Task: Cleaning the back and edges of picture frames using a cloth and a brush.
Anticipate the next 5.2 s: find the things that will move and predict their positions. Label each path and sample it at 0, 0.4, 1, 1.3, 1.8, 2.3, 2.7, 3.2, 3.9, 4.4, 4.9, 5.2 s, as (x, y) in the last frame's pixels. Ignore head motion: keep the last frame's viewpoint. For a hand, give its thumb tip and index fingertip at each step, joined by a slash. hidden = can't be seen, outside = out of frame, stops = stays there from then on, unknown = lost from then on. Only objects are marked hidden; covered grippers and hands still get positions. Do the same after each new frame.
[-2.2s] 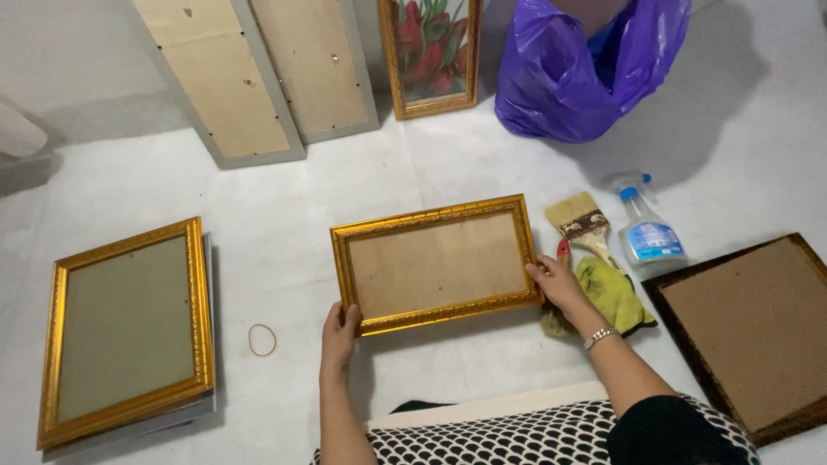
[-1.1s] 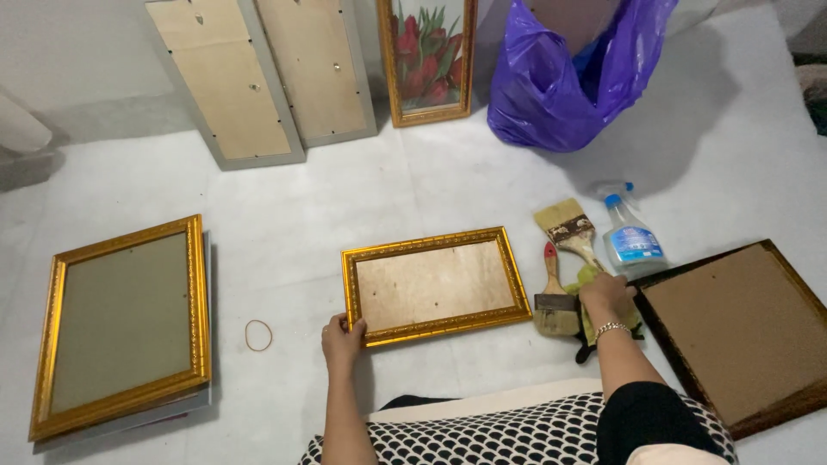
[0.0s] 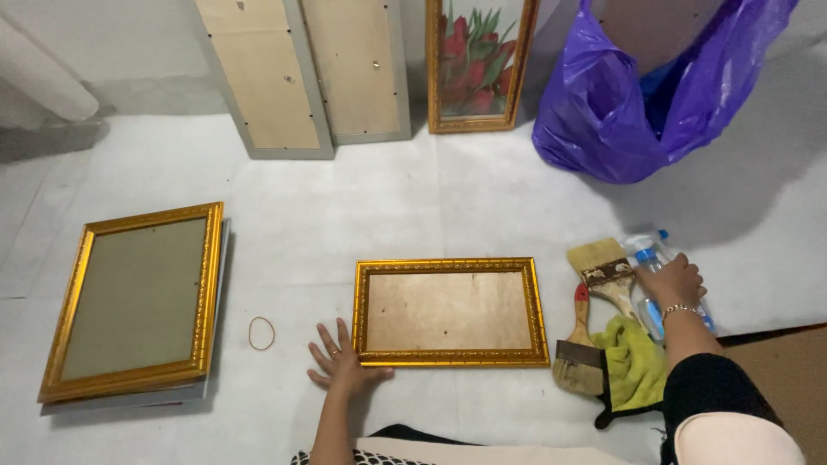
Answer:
yellow-green cleaning cloth: (631, 366) (631, 366) (631, 366) (631, 366) (631, 366) (631, 366) (631, 366) (631, 366) (653, 335) (504, 348) (413, 340) (488, 333)
clear spray bottle with blue nozzle: (665, 287) (660, 306) (551, 388) (527, 408) (509, 403) (626, 307) (668, 274) (651, 257) (646, 263) stops
left hand: (393, 374)/(337, 323) (392, 374)/(337, 325) (380, 370)/(345, 334) (369, 338)/(351, 336) (358, 334)/(347, 333) (375, 343)/(337, 335) (372, 345)/(336, 334) (372, 344)/(336, 335) (371, 340)/(351, 328) (378, 356)/(362, 333) (388, 364)/(359, 327) (405, 375)/(359, 326)
right hand: (633, 268)/(676, 264) (644, 271)/(680, 255) (535, 300)/(538, 315) (477, 344)/(500, 339) (458, 350)/(475, 341) (622, 254)/(658, 258) (677, 245)/(691, 244) (664, 258)/(680, 246) (668, 312)/(680, 319) (483, 328)/(490, 315) (381, 356)/(376, 330) (458, 351)/(453, 351)

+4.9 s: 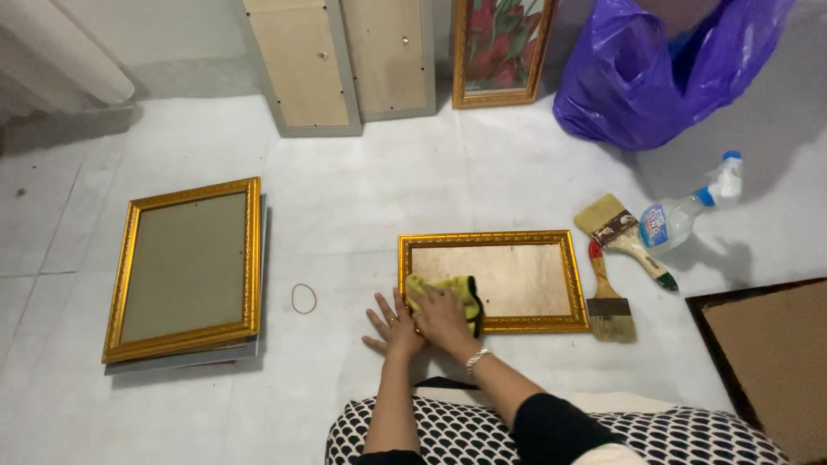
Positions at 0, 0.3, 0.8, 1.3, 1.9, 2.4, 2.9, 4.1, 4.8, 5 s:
yellow-green cleaning cloth: (450, 297) (521, 290) (499, 293) (451, 267) (535, 278) (468, 289) (536, 293) (452, 285) (522, 279) (547, 289)
left hand: (424, 322)/(395, 288) (442, 330)/(395, 287) stops
right hand: (417, 315)/(410, 292) (489, 310)/(484, 311) (477, 315)/(470, 310) (420, 278)/(419, 270) (520, 264)/(518, 249) (442, 282)/(450, 263) (522, 285)/(523, 266) (425, 308)/(418, 293) (507, 269)/(517, 252) (539, 274)/(554, 257)

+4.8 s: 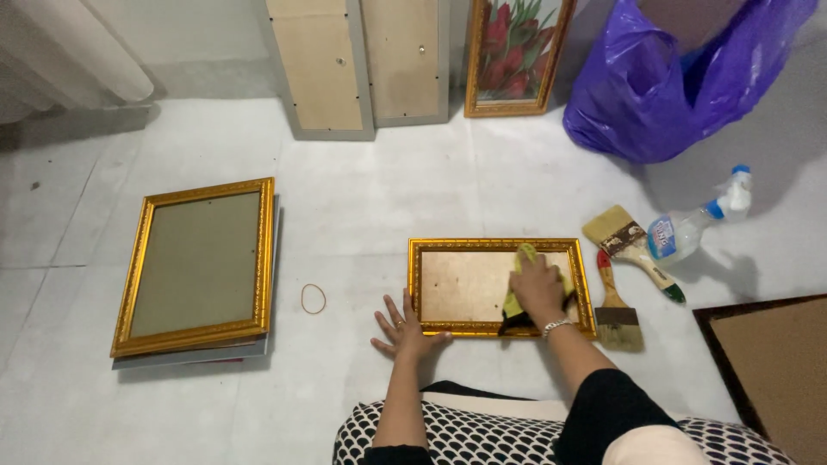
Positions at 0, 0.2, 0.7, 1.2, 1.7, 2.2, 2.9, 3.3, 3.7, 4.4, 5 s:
yellow-green cleaning cloth: (531, 287) (555, 297) (461, 306) (620, 315) (596, 305) (553, 295) (447, 290) (471, 312) (454, 281) (558, 287) (451, 303)
left hand: (449, 336)/(404, 290) (447, 337)/(404, 290) (430, 331)/(405, 287) (448, 336)/(404, 288) (447, 338)/(404, 288) (446, 336)/(402, 288) (434, 340)/(403, 287) (439, 337)/(401, 288) (445, 339)/(402, 286) (446, 337)/(401, 289) (422, 340)/(403, 296)
right hand: (515, 276)/(525, 260) (546, 283)/(562, 266) (426, 316)/(423, 291) (581, 322)/(572, 319) (557, 282)/(566, 274) (533, 289)/(544, 265) (421, 292)/(420, 269) (448, 324)/(438, 320) (429, 285)/(422, 265) (549, 279)/(555, 260) (421, 309)/(418, 284)

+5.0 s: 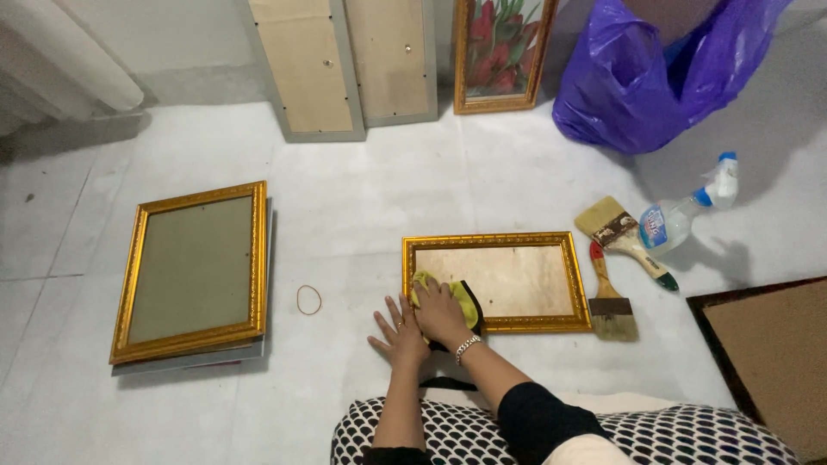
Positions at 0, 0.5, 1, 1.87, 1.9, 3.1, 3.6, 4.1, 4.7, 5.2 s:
yellow-green cleaning cloth: (450, 302) (601, 296) (515, 304) (464, 278) (465, 282) (518, 285) (535, 291) (547, 355) (461, 328) (548, 294)
left hand: (422, 340)/(401, 297) (447, 337)/(400, 303) (427, 337)/(403, 301) stops
right hand: (419, 310)/(415, 284) (563, 308)/(559, 312) (481, 324)/(470, 314) (428, 295)/(418, 282) (427, 301)/(420, 290) (512, 271)/(511, 252) (533, 269)/(546, 254) (531, 320)/(549, 304) (438, 323)/(435, 307) (536, 283)/(535, 269)

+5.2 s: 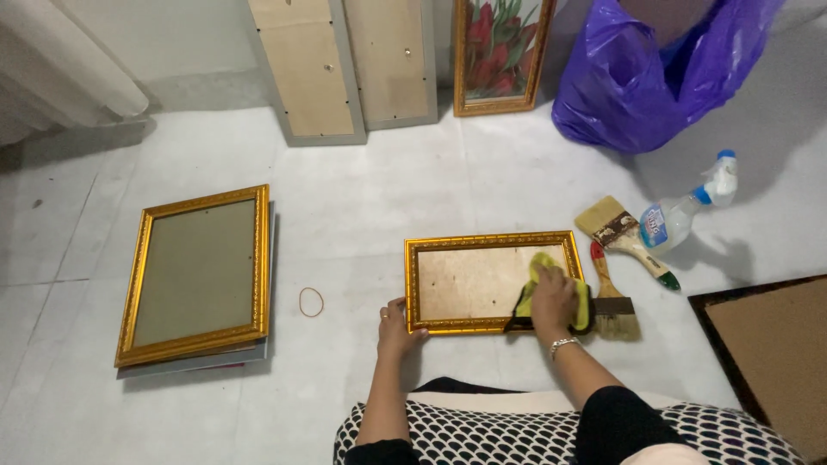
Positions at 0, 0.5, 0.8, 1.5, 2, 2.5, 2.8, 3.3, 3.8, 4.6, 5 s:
yellow-green cleaning cloth: (549, 293) (449, 295) (547, 282) (446, 288) (550, 280) (462, 279) (465, 284) (464, 278) (470, 292) (594, 290) (608, 296)
right hand: (538, 282)/(537, 269) (431, 298)/(420, 274) (529, 272)/(533, 253) (416, 289)/(418, 265) (545, 270)/(554, 249) (440, 283)/(434, 259) (437, 296)/(426, 283) (441, 283)/(425, 270) (438, 312)/(429, 313) (554, 307)/(546, 310) (558, 283)/(560, 279)

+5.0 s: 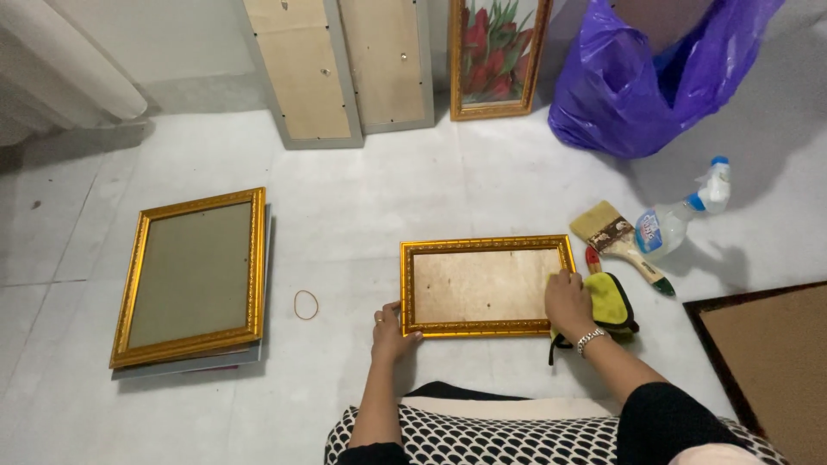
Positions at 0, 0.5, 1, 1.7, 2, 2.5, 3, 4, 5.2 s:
yellow-green cleaning cloth: (603, 304) (546, 286) (477, 292) (560, 309) (534, 305) (547, 297) (465, 304) (558, 304) (503, 293)
left hand: (421, 338)/(397, 305) (422, 338)/(399, 305) (421, 335)/(399, 304) (413, 323)/(400, 306) (410, 319)/(398, 307) (410, 318)/(398, 303) (439, 335)/(401, 302) (421, 313)/(405, 300) (403, 288)/(415, 296)
right hand: (555, 290)/(556, 285) (507, 277)/(513, 259) (451, 311)/(437, 298) (544, 297)/(546, 280) (498, 321)/(502, 285) (538, 303)/(539, 276) (455, 305)/(466, 287) (545, 299)/(555, 285) (508, 302)/(489, 282)

